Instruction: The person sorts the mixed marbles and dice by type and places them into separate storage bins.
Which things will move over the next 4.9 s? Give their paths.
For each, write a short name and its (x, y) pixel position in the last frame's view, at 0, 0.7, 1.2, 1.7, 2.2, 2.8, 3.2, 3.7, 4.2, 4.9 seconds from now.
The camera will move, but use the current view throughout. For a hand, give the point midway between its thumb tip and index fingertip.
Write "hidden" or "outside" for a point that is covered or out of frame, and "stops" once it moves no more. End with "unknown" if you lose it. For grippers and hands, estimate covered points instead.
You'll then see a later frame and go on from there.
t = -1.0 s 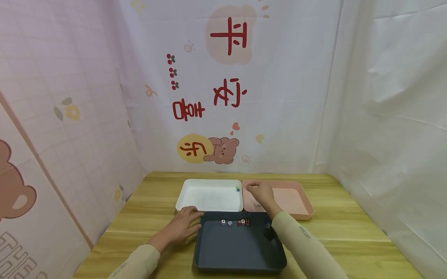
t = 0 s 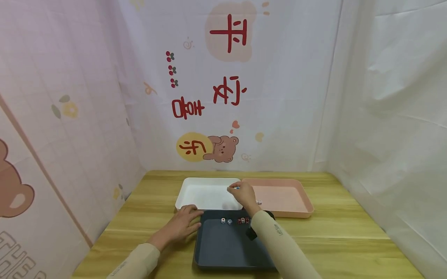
pale clear marble: (230, 188) (224, 192) (220, 207) hidden hidden hidden hidden hidden hidden hidden
right hand: (229, 190) (221, 193) (226, 189) (235, 184) (248, 183) (260, 201) (261, 211) (264, 220) (266, 223) (266, 225)

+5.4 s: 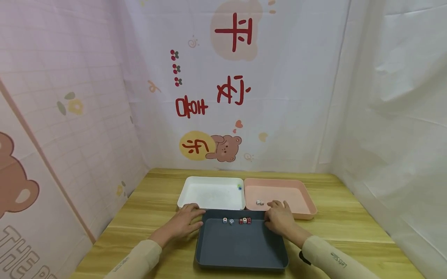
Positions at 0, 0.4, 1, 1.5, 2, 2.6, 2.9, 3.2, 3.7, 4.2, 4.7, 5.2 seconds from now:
dark blue marble: hidden hidden (246, 198) (243, 183) (235, 184) (230, 188) (223, 203) (223, 203) hidden hidden hidden hidden
right hand: (268, 225) (263, 223) (247, 201) (242, 185) (234, 185) (229, 188) (229, 186) (236, 184) (245, 181) (250, 181) (253, 184) (253, 195)

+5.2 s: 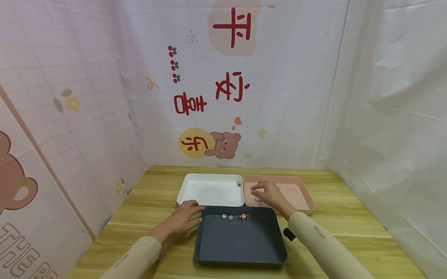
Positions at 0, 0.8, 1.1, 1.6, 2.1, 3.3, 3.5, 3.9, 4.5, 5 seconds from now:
red die: (248, 216) (248, 216) (248, 216) (248, 218) (250, 221) (269, 195) (273, 191) (270, 192) (254, 194) (254, 194)
right hand: (252, 192) (250, 218) (250, 219) (250, 222) (251, 223) (271, 197) (274, 193) (271, 194) (268, 191) (263, 192)

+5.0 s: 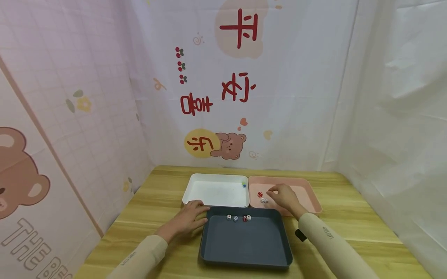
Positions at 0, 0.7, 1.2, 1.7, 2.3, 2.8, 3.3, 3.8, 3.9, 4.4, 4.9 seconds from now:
white die: (249, 218) (249, 218) (249, 218) (249, 218) (249, 218) (249, 218) (249, 218) (250, 221) (250, 221) (253, 217) (263, 200)
right hand: (269, 193) (265, 196) (257, 204) (254, 210) (253, 215) (251, 220) (251, 220) (252, 224) (252, 224) (255, 220) (265, 205)

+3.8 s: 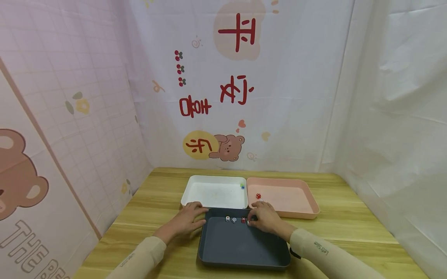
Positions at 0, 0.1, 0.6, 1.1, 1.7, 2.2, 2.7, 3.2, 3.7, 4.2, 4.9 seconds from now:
white die: (249, 222) (249, 222) (251, 218) (261, 201) (274, 193) (278, 191) (268, 202) stops
right hand: (250, 225) (250, 225) (253, 221) (263, 206) (274, 195) (278, 193) (277, 191) (277, 193) (271, 194) (260, 200) (250, 215)

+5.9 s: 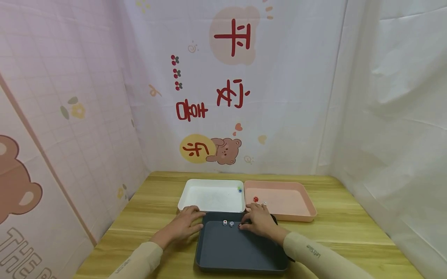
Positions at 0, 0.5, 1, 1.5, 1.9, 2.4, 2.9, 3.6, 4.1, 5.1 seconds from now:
red die: (240, 225) (242, 225) (248, 219) (253, 214) (258, 207) (269, 202) (277, 201) (272, 201) stops
right hand: (242, 227) (243, 227) (249, 223) (255, 216) (260, 210) (271, 205) (278, 203) (278, 197) (271, 197) (246, 206)

